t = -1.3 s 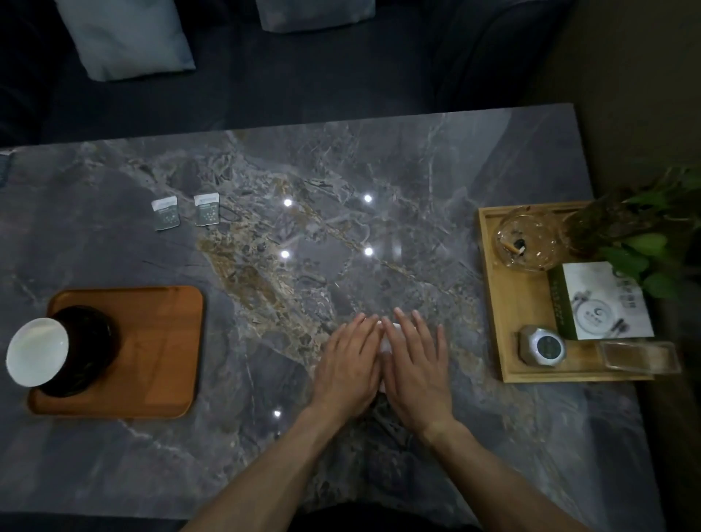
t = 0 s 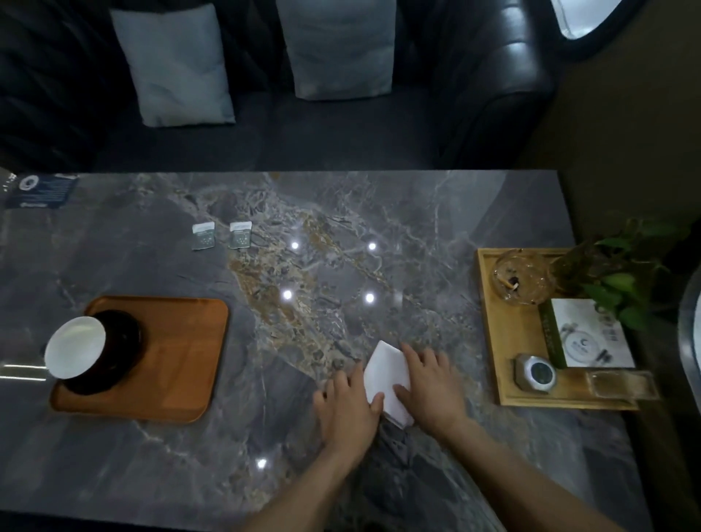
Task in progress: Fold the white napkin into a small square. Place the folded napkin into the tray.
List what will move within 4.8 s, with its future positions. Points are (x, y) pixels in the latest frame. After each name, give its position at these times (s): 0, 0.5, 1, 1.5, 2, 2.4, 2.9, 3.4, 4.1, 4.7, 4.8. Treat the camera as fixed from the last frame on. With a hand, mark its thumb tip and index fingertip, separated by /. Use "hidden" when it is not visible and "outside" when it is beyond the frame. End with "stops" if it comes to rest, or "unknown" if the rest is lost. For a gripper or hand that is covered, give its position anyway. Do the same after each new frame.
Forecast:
white folded napkin: (388, 382) (403, 403) (363, 387) (271, 399) (72, 396) (58, 369) (120, 348) (147, 367) (176, 380) stops
left hand: (381, 391)/(359, 365) (379, 369)/(380, 366) (312, 346)/(336, 356) (190, 344)/(242, 343) outside/(52, 319) outside/(100, 313) (65, 311)/(119, 317) (120, 344)/(123, 342) (152, 403)/(154, 354) (149, 408)/(159, 385) (146, 420)/(156, 400)
right hand: (395, 381)/(407, 343) (410, 385)/(404, 369) (383, 350)/(377, 351) (317, 344)/(298, 355) (117, 353)/(151, 364) (81, 322)/(78, 328) (161, 314)/(153, 326) (184, 341)/(183, 345) (186, 400)/(212, 365) (185, 424)/(204, 395) (186, 438)/(202, 403)

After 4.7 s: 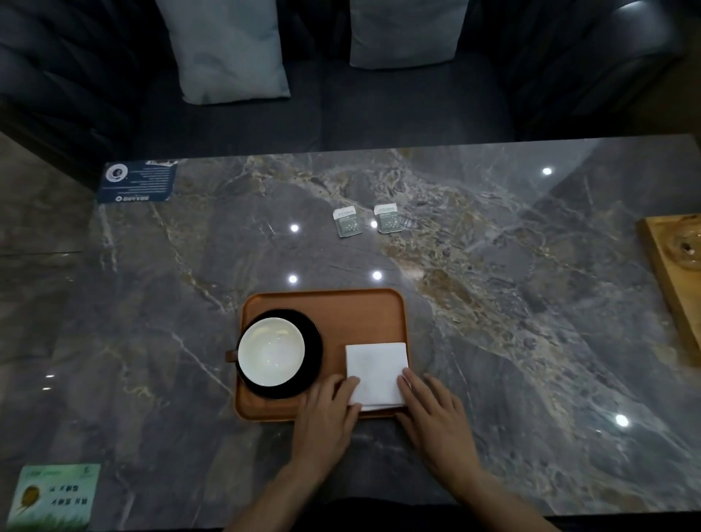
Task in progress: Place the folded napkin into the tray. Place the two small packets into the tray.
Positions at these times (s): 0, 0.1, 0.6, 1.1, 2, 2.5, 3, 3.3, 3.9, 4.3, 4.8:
small clear packet with white top: (346, 222) (346, 222) (346, 222) (346, 222) (346, 222) (346, 222) (350, 218) (346, 228) (352, 295) (358, 310) (362, 308)
small clear packet with white top: (388, 218) (388, 218) (388, 218) (388, 218) (388, 218) (388, 218) (387, 219) (396, 235) (388, 304) (381, 312) (379, 308)
left hand: (357, 406)/(355, 381) (358, 419)/(354, 397) (349, 442)/(350, 397) (352, 448)/(352, 401) (333, 265)/(327, 255) (347, 221)/(337, 201) (353, 229)/(345, 215) (347, 232)/(341, 227) (348, 292)/(347, 293) (357, 301)/(353, 295) (359, 312)/(358, 297)
right hand: (403, 418)/(405, 387) (408, 432)/(406, 395) (416, 448)/(409, 404) (422, 438)/(410, 403) (418, 276)/(414, 266) (387, 227)/(385, 198) (387, 225)/(391, 206) (396, 240)/(399, 222) (391, 303)/(389, 294) (384, 307)/(382, 298) (384, 320)/(383, 297)

